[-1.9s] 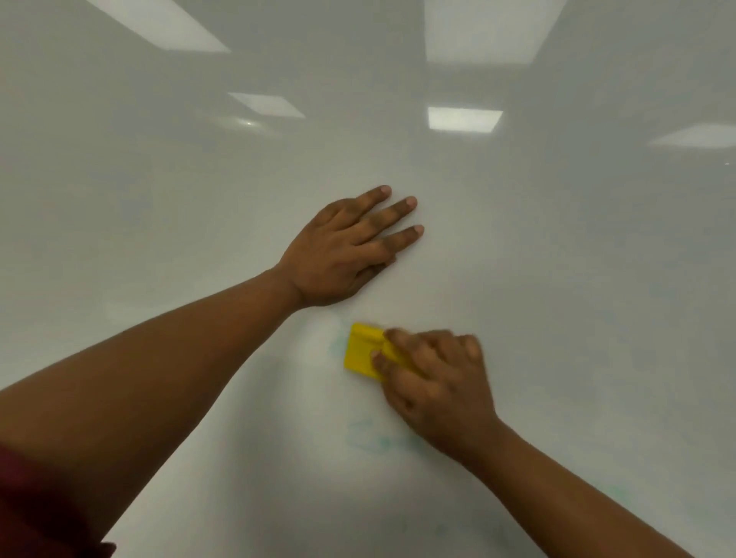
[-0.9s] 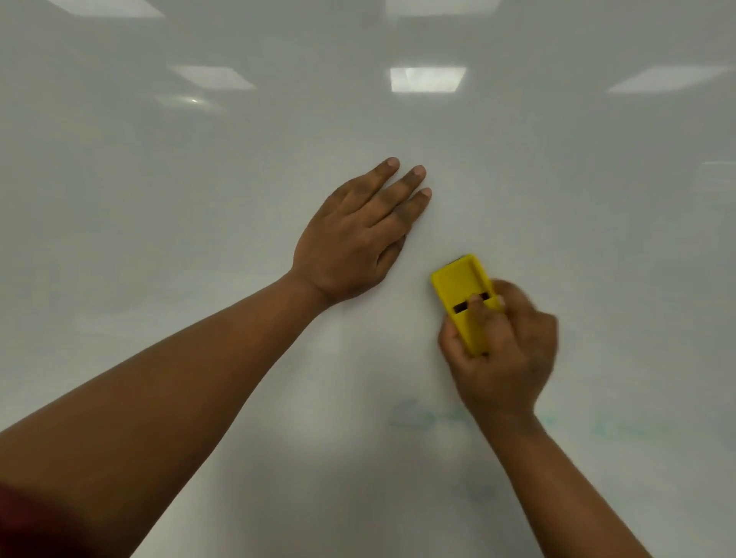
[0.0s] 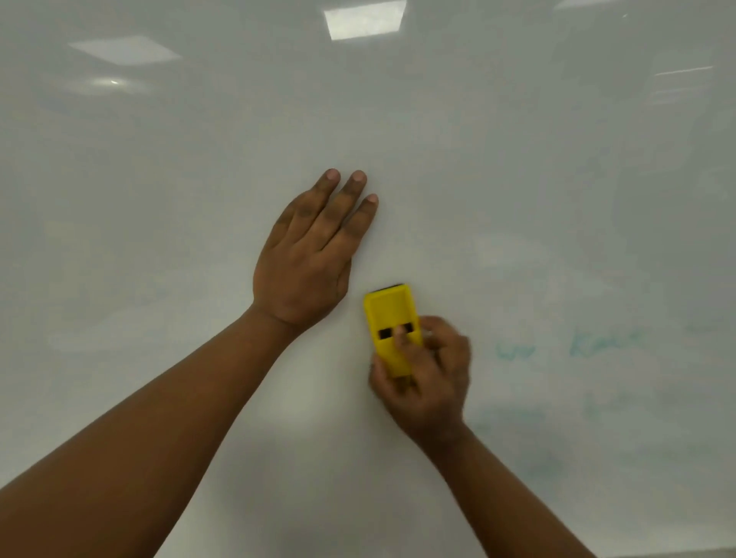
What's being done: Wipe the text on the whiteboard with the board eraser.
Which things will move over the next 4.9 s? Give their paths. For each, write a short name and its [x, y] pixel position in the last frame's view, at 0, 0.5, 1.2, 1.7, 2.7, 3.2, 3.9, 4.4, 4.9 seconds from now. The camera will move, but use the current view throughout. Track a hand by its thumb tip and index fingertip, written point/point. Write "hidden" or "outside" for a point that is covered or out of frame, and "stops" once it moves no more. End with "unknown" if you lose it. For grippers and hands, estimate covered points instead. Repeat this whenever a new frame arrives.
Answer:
yellow board eraser: [396, 333] [377, 360] [459, 341] [507, 351] [638, 314] [688, 316] outside outside outside
left hand: [336, 229]/[362, 190] [333, 234]/[362, 195] [349, 250]/[380, 220] [380, 264]/[420, 241] [525, 263]/[566, 242] [578, 255]/[607, 231] [711, 244]/[735, 224] outside outside
right hand: [380, 348]/[403, 322] [356, 376]/[379, 352] [434, 346]/[463, 327] [484, 361]/[511, 340] [619, 322]/[647, 301] [672, 324]/[695, 303] outside outside outside

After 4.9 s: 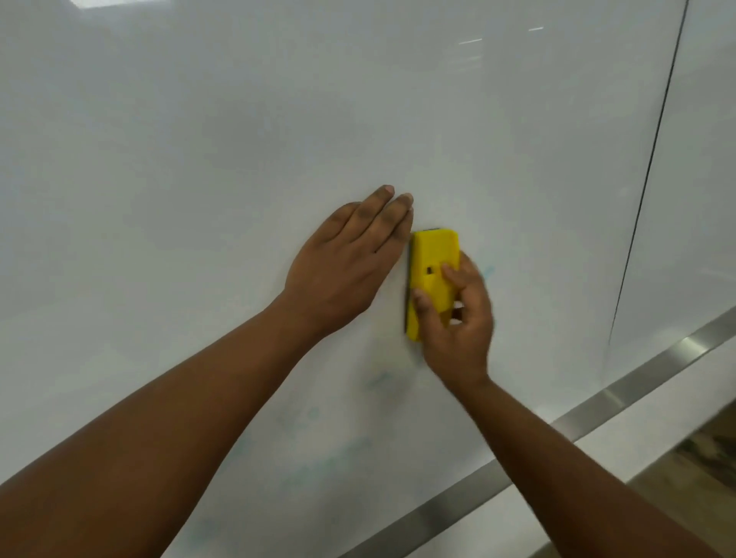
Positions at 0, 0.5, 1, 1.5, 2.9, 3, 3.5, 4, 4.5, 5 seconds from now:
yellow board eraser: [432, 280] [515, 247] [497, 283] [529, 308] [451, 327] [399, 352] [398, 356] [386, 360] [319, 378] [284, 405]
left hand: [373, 241]/[404, 204] [426, 236]/[449, 206] [438, 245]/[464, 213] [443, 256]/[468, 227] [332, 316]/[373, 288] [325, 332]/[363, 304] [267, 325]/[305, 292] [251, 344]/[265, 308] [215, 351]/[246, 319] [144, 386]/[201, 345]
right hand: [418, 290]/[441, 262] [508, 248]/[526, 235] [492, 293]/[505, 270] [523, 317]/[537, 301] [437, 335]/[462, 318] [385, 363]/[405, 338] [384, 367]/[407, 346] [364, 374]/[395, 354] [297, 393]/[330, 368] [265, 422]/[297, 390]

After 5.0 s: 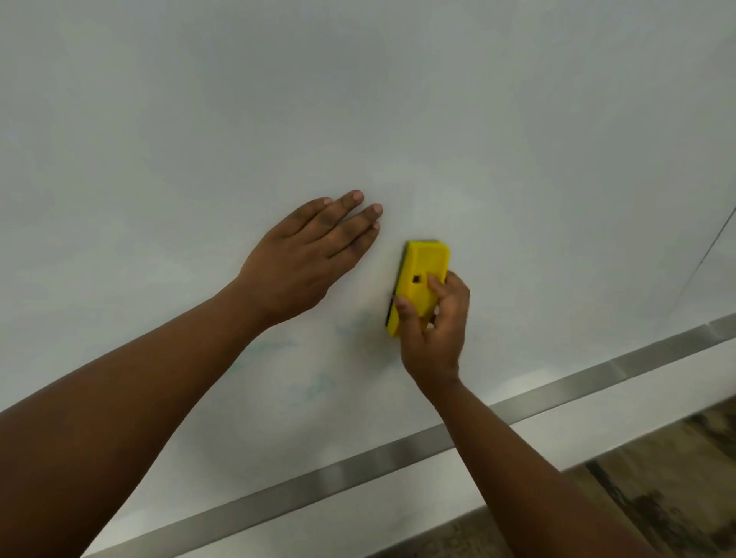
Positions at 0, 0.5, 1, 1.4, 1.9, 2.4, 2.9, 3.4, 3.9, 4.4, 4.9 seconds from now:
yellow board eraser: [417, 285] [412, 294] [341, 286] [339, 308] [315, 325] [306, 316] [210, 347] [192, 381] [191, 372] [313, 404] [335, 359]
left hand: [325, 239]/[372, 213] [268, 251]/[319, 224] [232, 256]/[273, 222] [242, 260]/[278, 227] [203, 266]/[231, 236] [149, 289]/[181, 258] [105, 315]/[122, 288] [66, 336]/[102, 304] [84, 338]/[110, 303] [179, 361]/[210, 330] [284, 332]/[317, 308]
right hand: [401, 296]/[427, 275] [396, 298]/[428, 289] [325, 285]/[364, 273] [323, 316]/[354, 295] [293, 336]/[325, 314] [286, 327]/[322, 311] [193, 356]/[224, 324] [175, 388]/[200, 360] [171, 381]/[204, 351] [304, 401]/[334, 390] [327, 363]/[349, 347]

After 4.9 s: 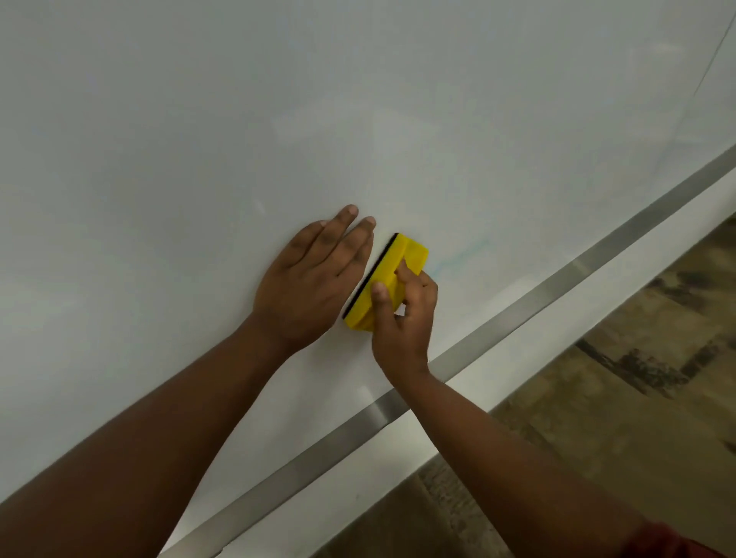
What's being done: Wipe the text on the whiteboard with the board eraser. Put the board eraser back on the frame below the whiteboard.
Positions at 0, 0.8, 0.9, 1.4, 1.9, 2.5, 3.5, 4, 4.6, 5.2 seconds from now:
yellow board eraser: [386, 280] [472, 230] [482, 238] [511, 242] [446, 34] hidden [307, 290] outside outside hidden
left hand: [338, 255]/[365, 221] [437, 200]/[456, 180] [450, 190]/[464, 178] [446, 188]/[468, 173] [372, 10]/outside unknown
right hand: [381, 284]/[396, 265] [476, 227]/[482, 218] [481, 238]/[490, 227] [511, 240]/[521, 231] [422, 69]/[425, 7] unknown

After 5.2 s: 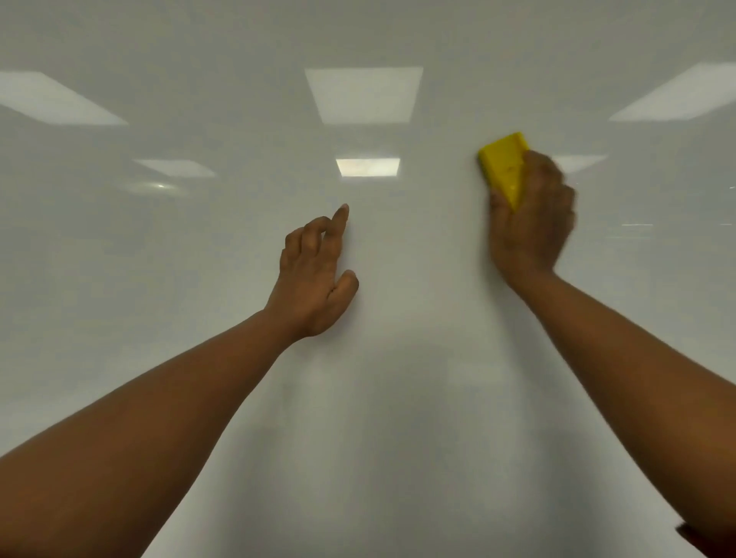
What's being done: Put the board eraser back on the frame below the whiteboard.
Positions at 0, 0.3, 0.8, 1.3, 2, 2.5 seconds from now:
yellow board eraser: [511, 175] [362, 254] [410, 400] [464, 517] outside outside
left hand: [348, 271]/[337, 208] [364, 302]/[329, 221] [428, 423]/[396, 351] [470, 539]/[453, 464] outside outside
right hand: [498, 188]/[537, 154] [362, 279]/[363, 239] [418, 415]/[400, 379] [472, 539]/[461, 492] outside outside

